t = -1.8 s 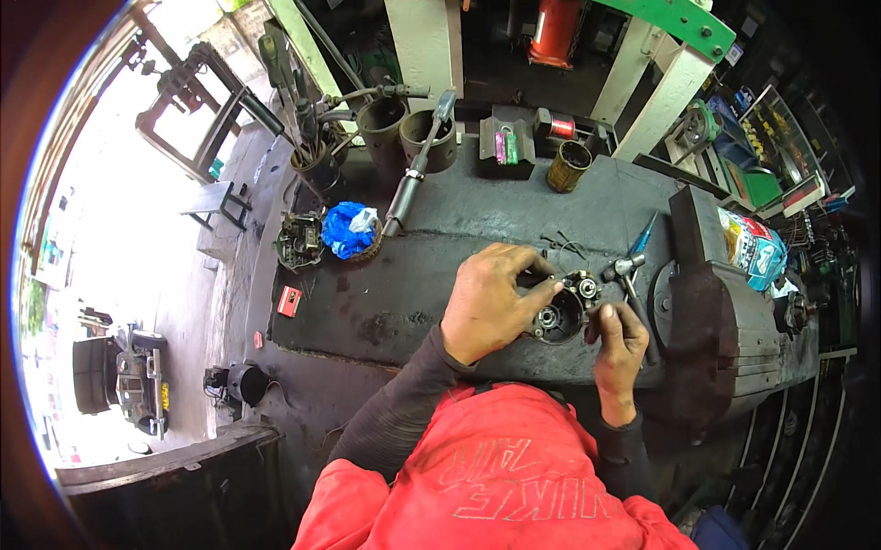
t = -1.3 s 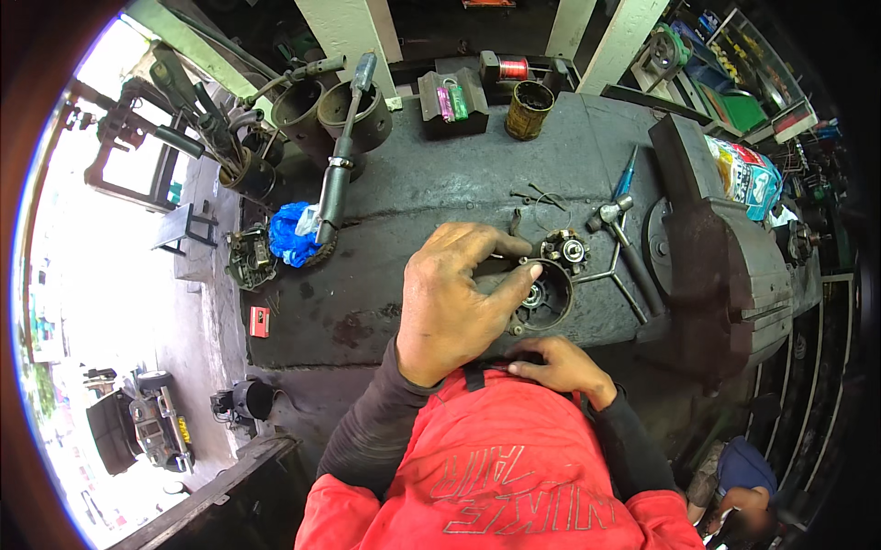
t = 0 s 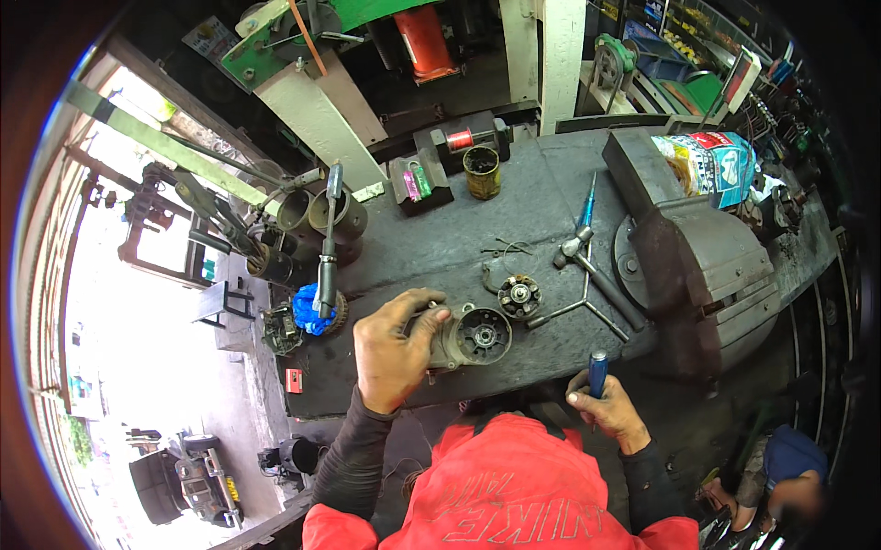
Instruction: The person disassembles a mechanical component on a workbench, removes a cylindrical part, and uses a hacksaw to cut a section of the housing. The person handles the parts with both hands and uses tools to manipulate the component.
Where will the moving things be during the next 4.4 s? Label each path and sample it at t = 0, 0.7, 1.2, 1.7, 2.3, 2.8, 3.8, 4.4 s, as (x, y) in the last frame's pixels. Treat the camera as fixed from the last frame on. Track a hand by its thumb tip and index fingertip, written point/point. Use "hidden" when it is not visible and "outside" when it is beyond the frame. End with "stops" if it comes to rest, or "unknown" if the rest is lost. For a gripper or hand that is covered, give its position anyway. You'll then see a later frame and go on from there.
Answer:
grey metal starter motor housing: (465, 340) (465, 340) (465, 340) (465, 340) (436, 354) (432, 359) (473, 338) hidden
blue-handled screwdriver: (597, 374) (630, 383) (639, 403) (634, 401) (413, 315) (375, 308) (291, 380) (367, 341)
small metal solenoid cover: hidden (420, 348) (420, 348) (420, 348) (451, 331) (456, 333) (480, 322) hidden
small metal screw: (434, 304) (446, 244) (466, 244) (482, 242) hidden hidden hidden hidden
left hand: (442, 312)/(436, 297) (440, 241)/(448, 245) (461, 241)/(466, 243) (480, 246)/(483, 232) (397, 348)/(404, 315) (409, 364)/(412, 326) (494, 362)/(452, 299) (471, 312)/(459, 304)
right hand: (567, 397)/(570, 394) (603, 390)/(601, 391) (613, 410)/(611, 411) (612, 405)/(614, 396) (507, 290)/(403, 335) (384, 274)/(380, 323) (282, 397)/(316, 398) (338, 274)/(363, 293)

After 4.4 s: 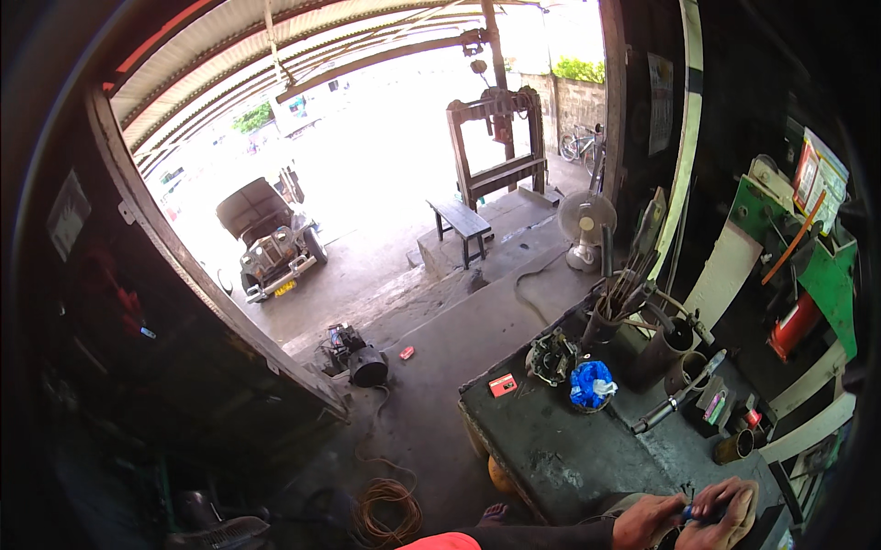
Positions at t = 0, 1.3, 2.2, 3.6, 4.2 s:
blue-handled screwdriver: (702, 513) hidden (695, 514) (705, 506) (718, 481)
left hand: (675, 524)/(676, 514) (677, 525)/(679, 513) (677, 508)/(677, 483) (663, 513)/(669, 495) (668, 499)/(673, 484)
right hand: (747, 483)/(728, 493) (727, 501)/(696, 512) (712, 503)/(720, 473) (716, 506)/(719, 478) (745, 481)/(741, 449)

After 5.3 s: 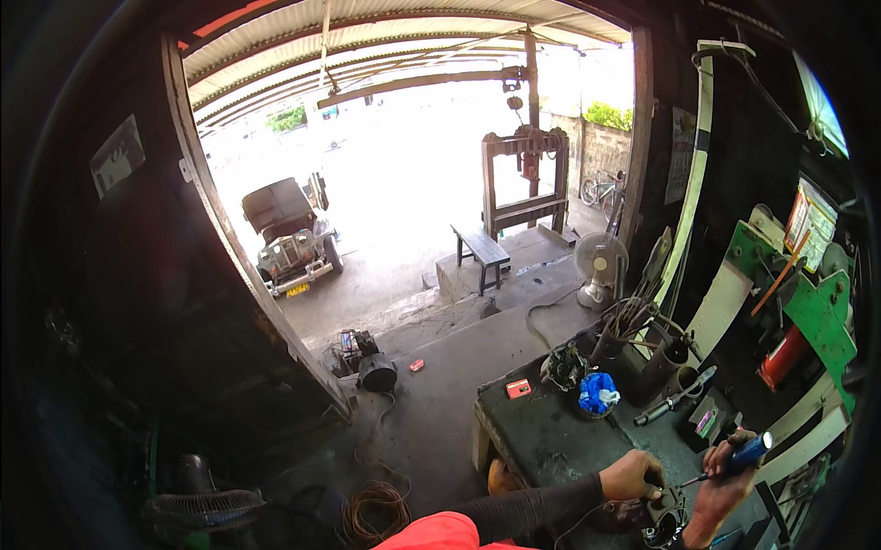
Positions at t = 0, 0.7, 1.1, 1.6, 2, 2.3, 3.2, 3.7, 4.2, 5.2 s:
grey metal starter motor housing: (655, 520) (655, 520) (655, 520) (655, 520) (655, 520) (656, 512) (674, 519) (665, 525) stops
blue-handled screwdriver: (743, 456) (676, 491) (671, 484) (677, 484) (681, 496) (681, 510) (708, 506) (684, 512) (763, 523) (717, 527)
left hand: (651, 495)/(658, 484) (654, 499)/(661, 486) (650, 496)/(660, 481) (650, 491)/(659, 477) (663, 489)/(670, 474) (663, 505)/(677, 477) (680, 503)/(686, 486) (660, 518)/(667, 507) (644, 534)/(655, 526) (643, 537)/(655, 529)
right hand: (760, 450)/(733, 442) (664, 496)/(680, 488) (657, 490)/(678, 482) (663, 490)/(675, 485) (667, 499)/(678, 478) (663, 510)/(674, 495) (693, 512)/(699, 512) (682, 522)/(691, 518) (781, 519)/(759, 510) (743, 526)/(701, 515)

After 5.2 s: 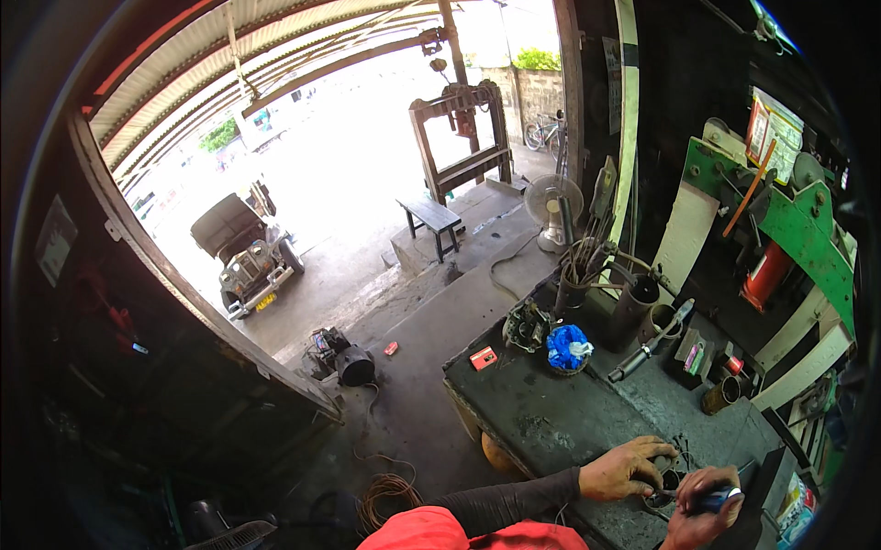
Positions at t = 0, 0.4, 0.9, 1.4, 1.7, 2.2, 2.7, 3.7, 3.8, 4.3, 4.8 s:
grey metal starter motor housing: (658, 489) (660, 486) (660, 484) (658, 477) (659, 479) (658, 479) (642, 471) (638, 469) stops
blue-handled screwdriver: (717, 499) (718, 496) (714, 489) (724, 500) (724, 503) (717, 481) (689, 497) (673, 503) (693, 440) (710, 479) (692, 497)
left hand: (644, 499)/(655, 489) (645, 504)/(658, 491) (646, 504)/(656, 493) (636, 499)/(663, 474) (638, 503)/(672, 457) (644, 503)/(673, 466) (640, 520)/(653, 506) (649, 521)/(656, 507) (653, 518)/(661, 503) (668, 503)/(689, 478) (676, 500)/(689, 470)
right hand: (746, 500)/(699, 483) (748, 490)/(707, 480) (746, 487)/(706, 474) (748, 512)/(702, 495) (759, 514)/(707, 495) (741, 485)/(703, 471) (723, 500)/(692, 510) (733, 525)/(706, 533) (742, 447)/(720, 437) (708, 492)/(716, 471) (692, 504)/(696, 469)

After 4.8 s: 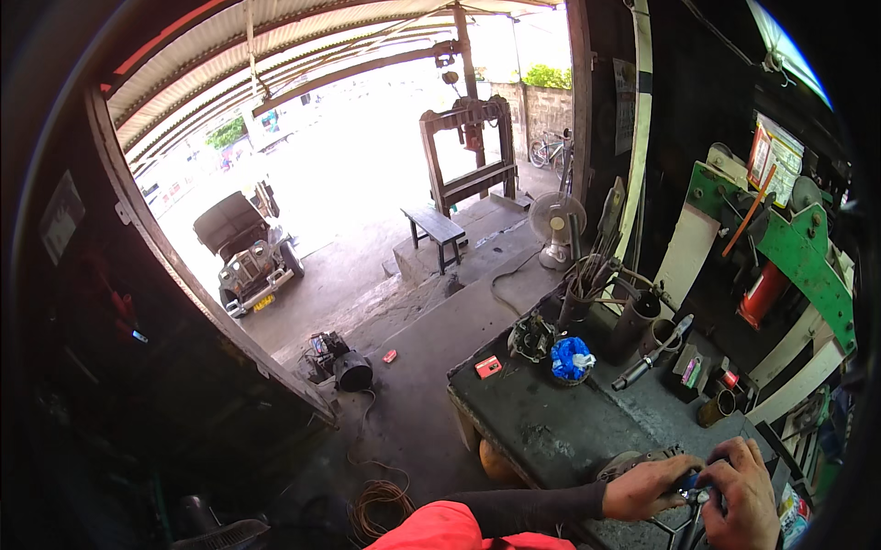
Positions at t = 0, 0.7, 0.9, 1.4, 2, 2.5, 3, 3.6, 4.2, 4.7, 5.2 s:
grey metal starter motor housing: (633, 470) (636, 468) (641, 469) (634, 470) (657, 491) (654, 496) (658, 497) (650, 489) (648, 492) stops
blue-handled screwdriver: (697, 488) (695, 488) (696, 492) (701, 485) (725, 474) (707, 495) (707, 501) (706, 511) stops
left hand: (676, 502)/(689, 473) (670, 498)/(671, 484) (669, 506)/(681, 489) (665, 502)/(675, 475) (651, 498)/(664, 481) (650, 500)/(664, 487) (653, 502)/(664, 480) (644, 478)/(668, 458) stops
right hand: (695, 498)/(698, 466) (699, 492)/(710, 465) (700, 496)/(700, 464) (696, 497)/(713, 461) (747, 482)/(735, 446) (728, 480)/(737, 474) (706, 481)/(708, 474) (648, 490)/(658, 478) stops

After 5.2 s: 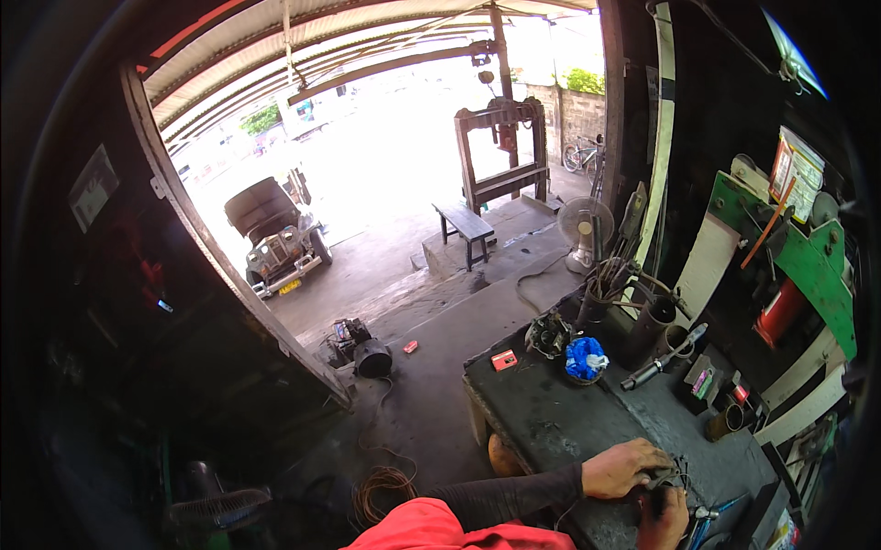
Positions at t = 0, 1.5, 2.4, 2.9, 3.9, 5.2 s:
grey metal starter motor housing: (643, 500) (651, 486) (651, 486) (651, 486) (651, 486) (637, 470)
small metal solenoid cover: (659, 477) (669, 462) (626, 432) stops
cylindrical plunger with copper disc: hidden hidden (623, 481) (623, 481) (646, 445) (596, 438)
left hand: (643, 479)/(667, 463) (662, 478)/(683, 453) (621, 422)/(627, 425) (616, 434)/(622, 423) (660, 452)/(666, 435) (594, 407)/(607, 423)
right hand: (642, 496)/(657, 484) (705, 486)/(705, 477) (706, 486)/(707, 486) (684, 488)/(692, 483) (699, 476)/(702, 470) (649, 489)/(649, 480)

